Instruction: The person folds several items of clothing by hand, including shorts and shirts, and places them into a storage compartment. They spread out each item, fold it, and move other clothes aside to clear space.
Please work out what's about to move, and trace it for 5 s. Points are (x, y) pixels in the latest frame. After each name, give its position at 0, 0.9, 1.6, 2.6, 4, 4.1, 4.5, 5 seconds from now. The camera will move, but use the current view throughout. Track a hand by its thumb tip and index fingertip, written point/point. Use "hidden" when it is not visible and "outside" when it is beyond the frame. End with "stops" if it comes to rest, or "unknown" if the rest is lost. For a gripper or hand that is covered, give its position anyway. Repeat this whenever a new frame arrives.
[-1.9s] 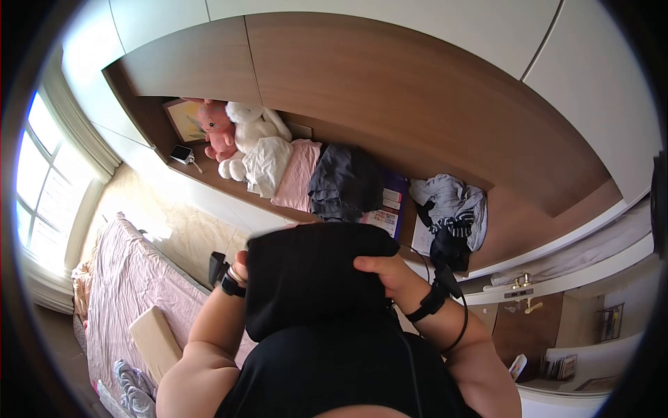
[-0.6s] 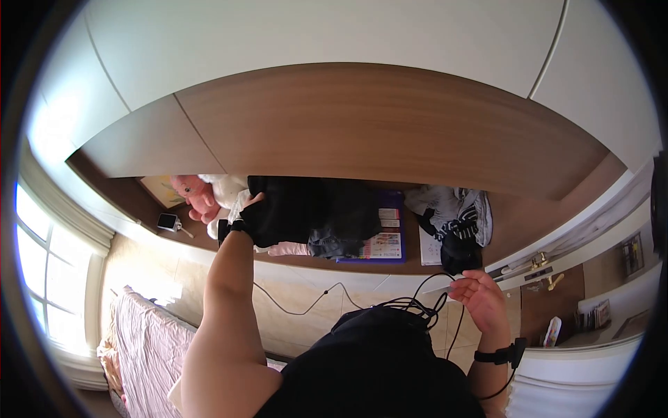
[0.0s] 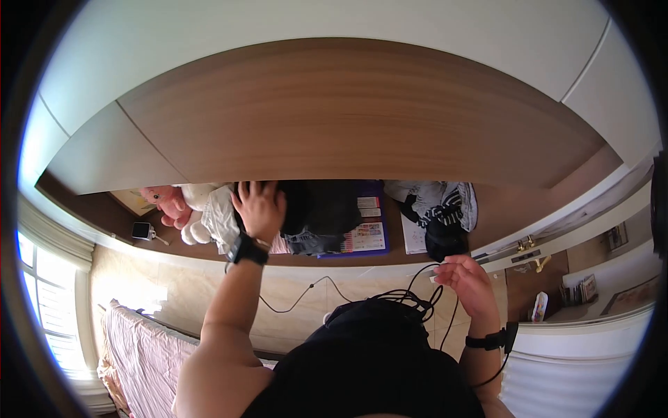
folded black garment: (280, 204) (257, 198) stops
light grey ribbed buttoned top: (456, 200) (456, 200) (456, 200) (469, 200) (420, 222) (417, 222) (396, 241) (388, 230)
black and white striped garment: (443, 216) (443, 216) (479, 194) (465, 222) stops
left hand: (282, 195)/(272, 175) (297, 249)/(295, 237) (343, 285)/(347, 277) (360, 221)/(358, 209) (369, 197)/(377, 195) (368, 202)/(375, 190) (386, 209)/(392, 182) (366, 238)/(374, 232)
right hand: (461, 268)/(447, 260) (453, 232)/(458, 219) (476, 196)/(473, 190) (465, 220)/(466, 211) (493, 209)/(474, 207) (493, 210)/(476, 205) (412, 234)/(419, 221) (404, 224)/(406, 230)

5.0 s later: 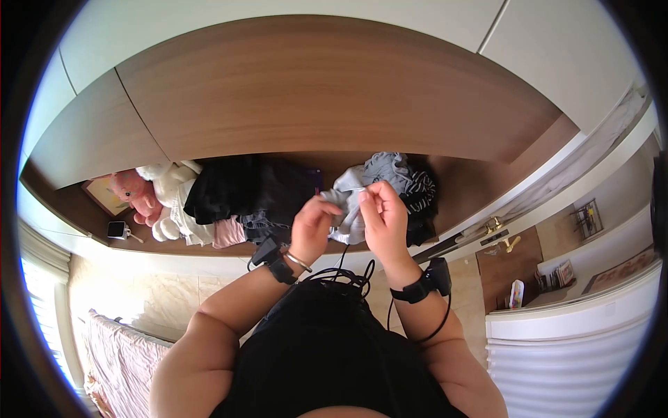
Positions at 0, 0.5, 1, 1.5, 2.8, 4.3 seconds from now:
light grey ribbed buttoned top: (348, 204) (327, 210) (385, 210) (335, 210) (344, 208) (347, 232)
left hand: (328, 216)/(335, 209) (344, 190)/(345, 186) (319, 235)/(311, 229) (318, 165)/(334, 160) (274, 195)/(290, 189) (310, 218)/(321, 208)
right hand: (361, 194)/(364, 201) (365, 259)/(360, 246) (471, 199)/(472, 189) (369, 208)/(365, 204) (407, 197)/(383, 183) (388, 209)/(379, 201)

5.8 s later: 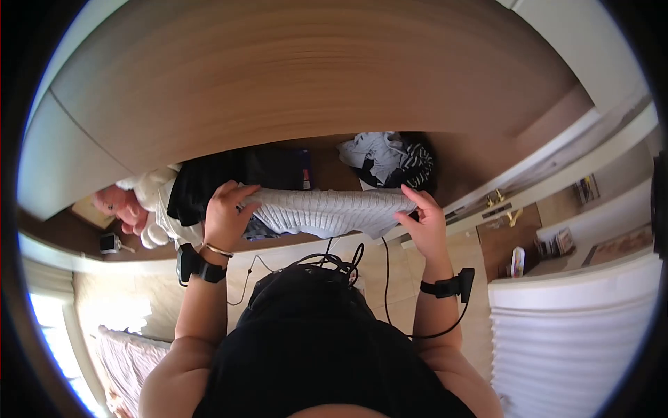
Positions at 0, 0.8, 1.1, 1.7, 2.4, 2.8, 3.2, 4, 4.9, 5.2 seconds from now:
light grey ribbed buttoned top: (326, 212) (427, 199) (474, 227) (428, 177) (361, 185) (366, 177) stops
black and white striped garment: (414, 164) (414, 164) (414, 164) (414, 164) (414, 164) (414, 164) (414, 164) (487, 171) (439, 191) (486, 218)
left hand: (249, 207)/(254, 185) (366, 183)/(365, 186) (425, 245)/(427, 220) (383, 167)/(375, 155) (335, 193)/(331, 176) (348, 182)/(348, 162) (373, 184)/(370, 162) (452, 148)/(458, 138) (332, 189)/(342, 170) (418, 208)/(429, 194)
right hand: (400, 208)/(402, 187) (424, 192)/(425, 191) (428, 226)/(429, 213) (480, 220)/(477, 213) (479, 237)/(477, 232) (474, 240)/(471, 236) (481, 252)/(479, 249) (468, 226)/(473, 208) (457, 187)/(457, 180) (457, 234)/(435, 204)

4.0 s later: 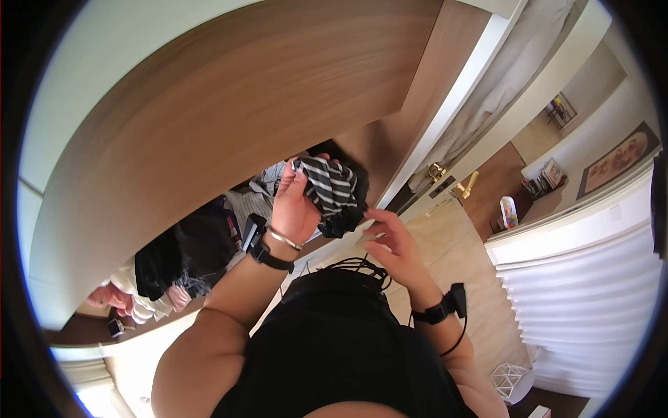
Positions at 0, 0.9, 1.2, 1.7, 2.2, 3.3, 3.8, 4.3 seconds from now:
black and white striped garment: (332, 190) (226, 258) (262, 279) (320, 268) (342, 311) (296, 270) (299, 244) (248, 218)
left hand: (302, 169)/(308, 153) (163, 285)/(159, 270) (201, 294)/(206, 278) (278, 279)/(266, 246) (354, 277)/(315, 234) (289, 267)/(296, 259) (288, 273)/(245, 234) (242, 216)/(228, 202)
right hand: (367, 242)/(371, 217) (326, 209)/(324, 200) (307, 281)/(285, 250) (367, 208)/(340, 203) (362, 270)/(336, 265) (303, 292)/(289, 232) (301, 252)/(290, 234) (329, 238)/(322, 218)

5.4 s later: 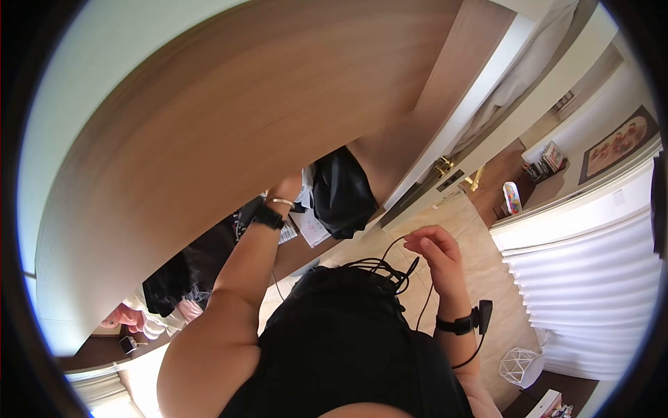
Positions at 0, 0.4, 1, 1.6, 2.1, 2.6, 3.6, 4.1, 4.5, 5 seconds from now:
grey T-shirt: (305, 185) (349, 254) (323, 415) (339, 328) (266, 350) (241, 405) (253, 342) (263, 359) (249, 347) (244, 388)
left hand: (300, 161)/(297, 155) (286, 257)/(309, 214) (149, 413)/(126, 394) (266, 357)/(267, 331) (188, 340)/(184, 331) (138, 326)/(140, 316) (162, 320)/(163, 313) (196, 344)/(192, 328) (171, 321)/(166, 313) (262, 314)/(270, 296)
right hand: (423, 239)/(415, 234) (344, 254)/(335, 211) (394, 200)/(385, 183) (487, 189)/(453, 172) (445, 218)/(444, 198) (463, 243)/(437, 241) (409, 213)/(404, 206) (394, 279)/(393, 268) (400, 240)/(393, 227) (246, 293)/(253, 287)

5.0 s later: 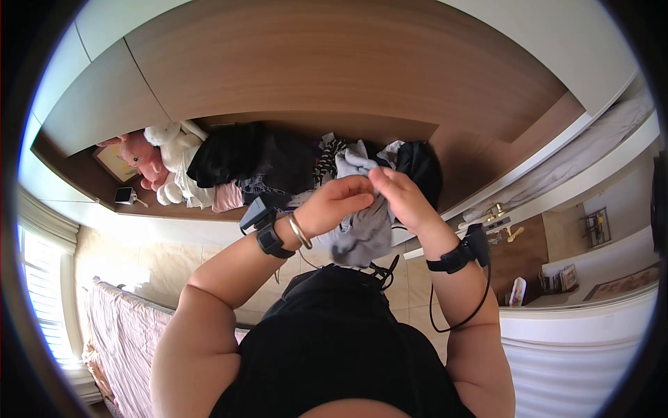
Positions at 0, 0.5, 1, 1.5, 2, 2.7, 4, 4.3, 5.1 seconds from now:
grey T-shirt: (360, 216) (349, 223) (344, 190) (324, 230) (334, 211) (340, 177) (345, 159) stops
silky black garment: (420, 169) (420, 169) (420, 169) (420, 169) (420, 169) (420, 169) (420, 169) (420, 169) (419, 185)
left hand: (370, 197)/(379, 191) (314, 227)/(328, 196) (263, 174)/(275, 163) (267, 240)/(255, 226) (278, 183)/(276, 172) (307, 195)/(307, 192) (396, 201)/(396, 176) (416, 171)/(414, 168) (416, 172)/(409, 166)
right hand: (370, 173)/(362, 181) (370, 207)/(364, 188) (402, 191)/(387, 175) (387, 231)/(387, 218) (392, 190)/(394, 173) (375, 200)/(374, 190) (473, 290)/(473, 286) (481, 263)/(478, 261) (479, 280)/(475, 278)

